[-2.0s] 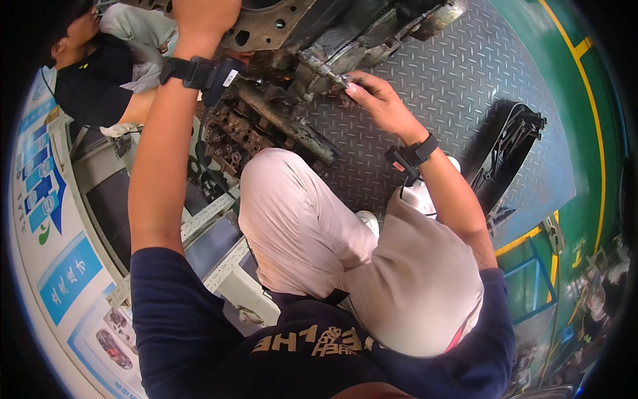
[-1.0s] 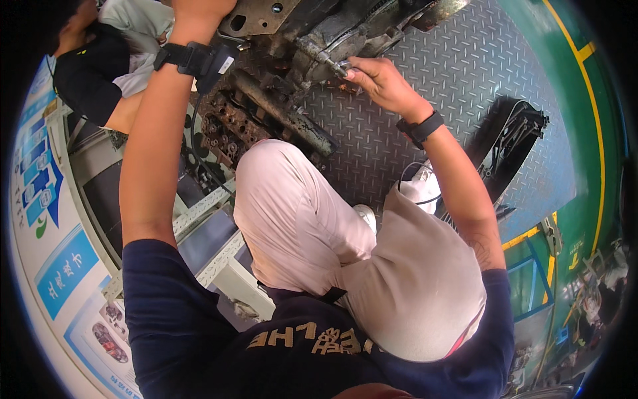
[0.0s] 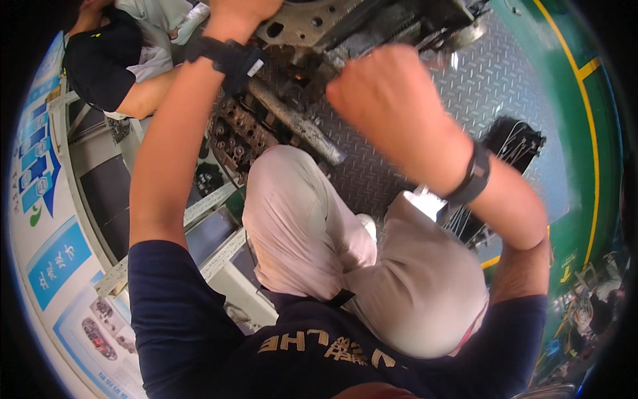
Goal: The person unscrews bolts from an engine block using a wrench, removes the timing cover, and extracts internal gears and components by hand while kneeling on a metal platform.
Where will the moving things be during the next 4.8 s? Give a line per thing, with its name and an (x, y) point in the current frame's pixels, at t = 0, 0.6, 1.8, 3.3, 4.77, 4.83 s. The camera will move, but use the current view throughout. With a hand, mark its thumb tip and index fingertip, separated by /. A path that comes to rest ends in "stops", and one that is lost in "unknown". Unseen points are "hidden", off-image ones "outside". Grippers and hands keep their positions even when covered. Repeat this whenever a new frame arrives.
silver combination wrench: (388, 99) (396, 114) (320, 124) (323, 127) (364, 96) (376, 94)
right hand: (370, 99)/(370, 109) (398, 115)/(390, 118) (350, 99)/(323, 114) (346, 84)/(328, 111) (353, 109)/(360, 101) (364, 105)/(371, 97)

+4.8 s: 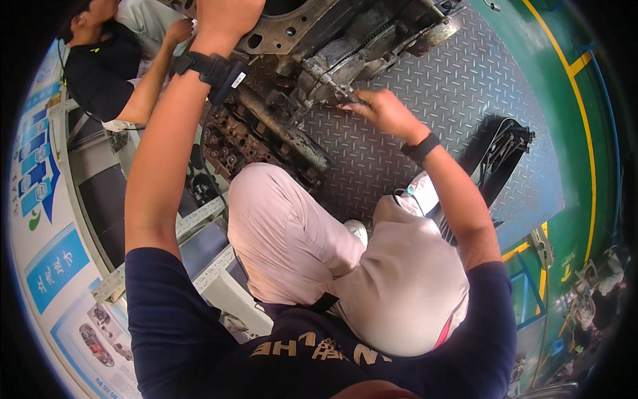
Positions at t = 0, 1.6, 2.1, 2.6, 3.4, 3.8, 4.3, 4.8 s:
silver combination wrench: (359, 101) hidden hidden hidden (333, 145) (389, 89) (328, 146) (390, 90)
right hand: (348, 111)/(355, 104) (295, 96)/(308, 83) (284, 91)/(271, 97) (316, 118)/(325, 108) (316, 154)/(315, 167) (393, 95)/(408, 87) (312, 153)/(310, 164) (399, 92)/(412, 93)

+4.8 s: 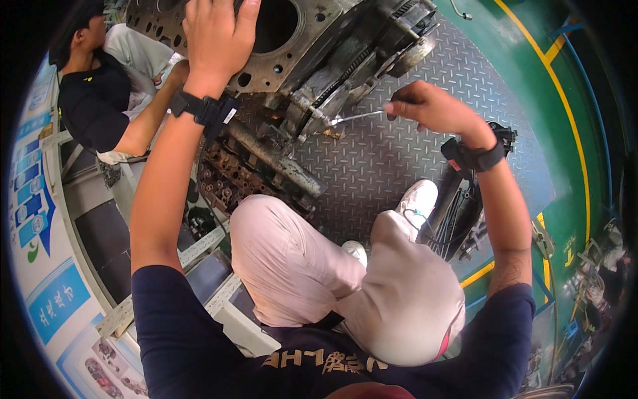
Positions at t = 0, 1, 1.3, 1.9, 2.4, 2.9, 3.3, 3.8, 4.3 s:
silver combination wrench: (377, 113) (364, 120) (353, 120) (399, 122) (367, 152) (340, 148) (338, 144) (334, 131) (369, 107)
right hand: (385, 114)/(397, 113) (351, 105)/(332, 126) (330, 109)/(326, 124) (379, 124)/(372, 128) (379, 163)/(354, 130) (337, 144)/(331, 141) (337, 144)/(330, 155) (319, 131)/(330, 132) (360, 115)/(367, 100)

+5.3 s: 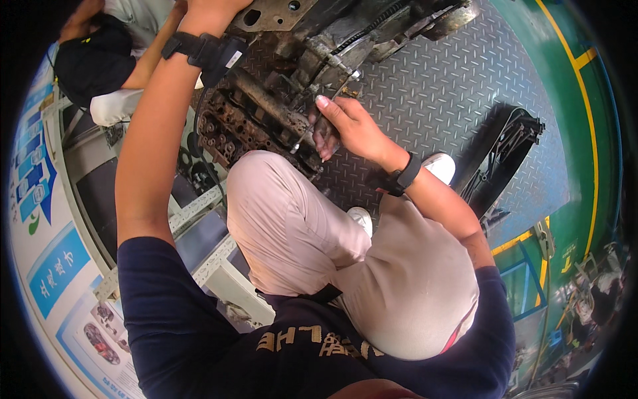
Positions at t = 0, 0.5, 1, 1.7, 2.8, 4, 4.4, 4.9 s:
silver combination wrench: (322, 112) (305, 111) (334, 106) (402, 58) (408, 96) (379, 62) (416, 65) (353, 128)
right hand: (320, 99)/(314, 125) (308, 88)/(296, 125) (320, 102)/(342, 129) (387, 66)/(400, 50) (413, 82)/(394, 95) (386, 51)/(377, 58) (427, 56)/(407, 59) (341, 130)/(349, 118)

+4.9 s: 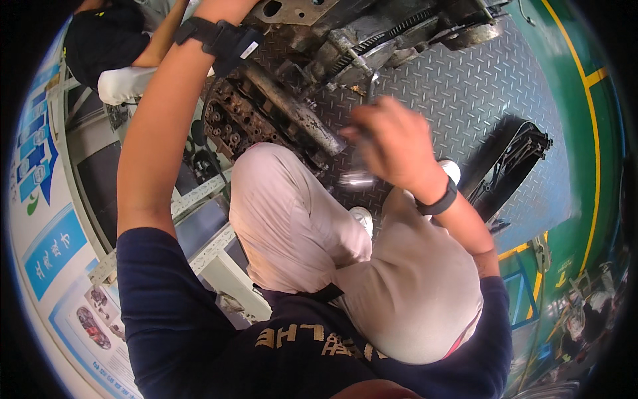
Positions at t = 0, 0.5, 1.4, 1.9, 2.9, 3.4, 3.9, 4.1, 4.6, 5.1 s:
silver combination wrench: (363, 130) (479, 82) (469, 66) (467, 67) hidden hidden hidden hidden hidden (473, 66)
left hand: outside outside outside outside outside (189, 7)/outside (300, 60)/(299, 64) (299, 58)/(302, 67) (301, 64)/(301, 66) (283, 66)/(283, 68)
right hand: (350, 131)/(359, 120) (482, 75)/(467, 76) (493, 27)/(478, 23) (491, 25)/(474, 25) (504, 39)/(473, 37) (534, 38)/(501, 26) (550, 41)/(504, 14) (546, 36)/(499, 9) (534, 28)/(487, 11) (499, 23)/(468, 25)

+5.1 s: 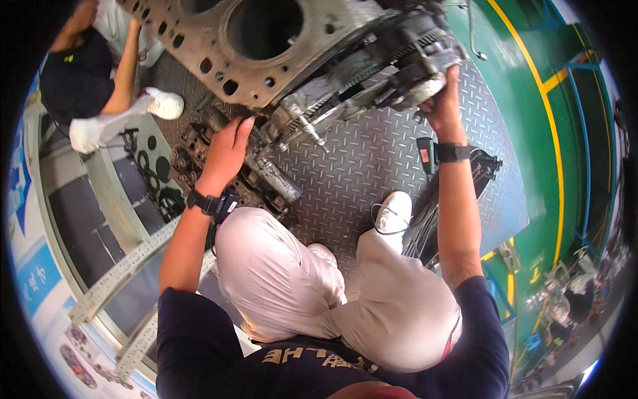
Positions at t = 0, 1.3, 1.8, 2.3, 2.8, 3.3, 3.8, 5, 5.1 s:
silver combination wrench: (425, 110) (475, 99) (451, 62) (455, 79) (487, 92) (486, 93) (475, 49) (403, 113) (458, 125)
long steel timing cover bolt: (431, 68) (431, 68) (431, 68) (431, 68) (431, 68) (437, 74) (434, 64) (438, 76) (444, 85)
left hand: (249, 121)/(248, 120) (297, 139)/(287, 132) stops
right hand: (452, 66)/(423, 70) (449, 83)/(447, 85) (417, 63)/(434, 74) (452, 80)/(433, 89) (495, 81)/(478, 93) (509, 91)/(487, 87) (490, 38)/(476, 45) (402, 126)/(404, 119) (445, 118)/(447, 115)

